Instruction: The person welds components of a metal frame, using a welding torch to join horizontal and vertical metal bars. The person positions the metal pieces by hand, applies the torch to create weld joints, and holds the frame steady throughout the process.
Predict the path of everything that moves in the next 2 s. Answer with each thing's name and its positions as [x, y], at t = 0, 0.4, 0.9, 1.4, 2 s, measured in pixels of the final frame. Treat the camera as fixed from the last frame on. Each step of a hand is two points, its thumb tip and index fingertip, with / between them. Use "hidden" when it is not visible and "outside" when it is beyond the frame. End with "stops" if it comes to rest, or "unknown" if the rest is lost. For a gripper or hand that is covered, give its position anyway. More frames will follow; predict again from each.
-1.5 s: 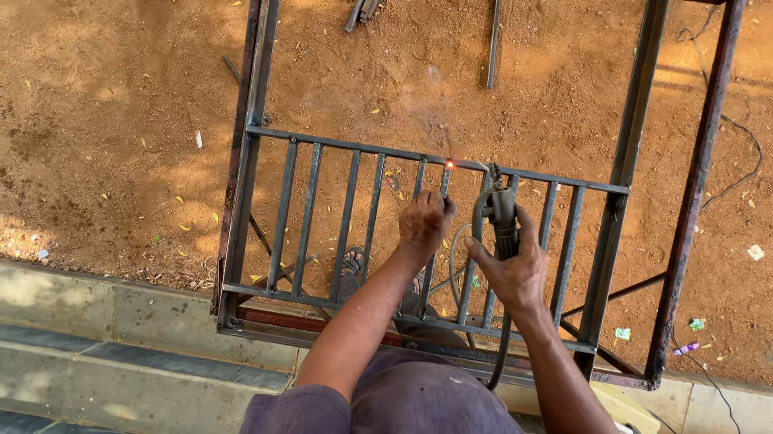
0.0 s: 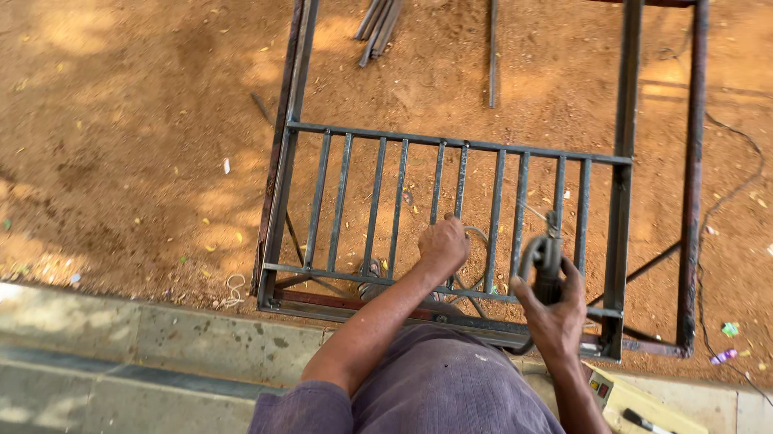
black welding electrode holder: [548, 263] [568, 290] [561, 321] [510, 239] [477, 201]
left hand: [457, 235]/[455, 239] [461, 253]/[457, 231] [419, 196]/[404, 192] [418, 185]/[410, 187] [413, 189]/[407, 191]
right hand: [515, 281]/[564, 259] [526, 297]/[567, 291] [516, 325]/[558, 315] [471, 274]/[524, 234] [445, 230]/[485, 199]

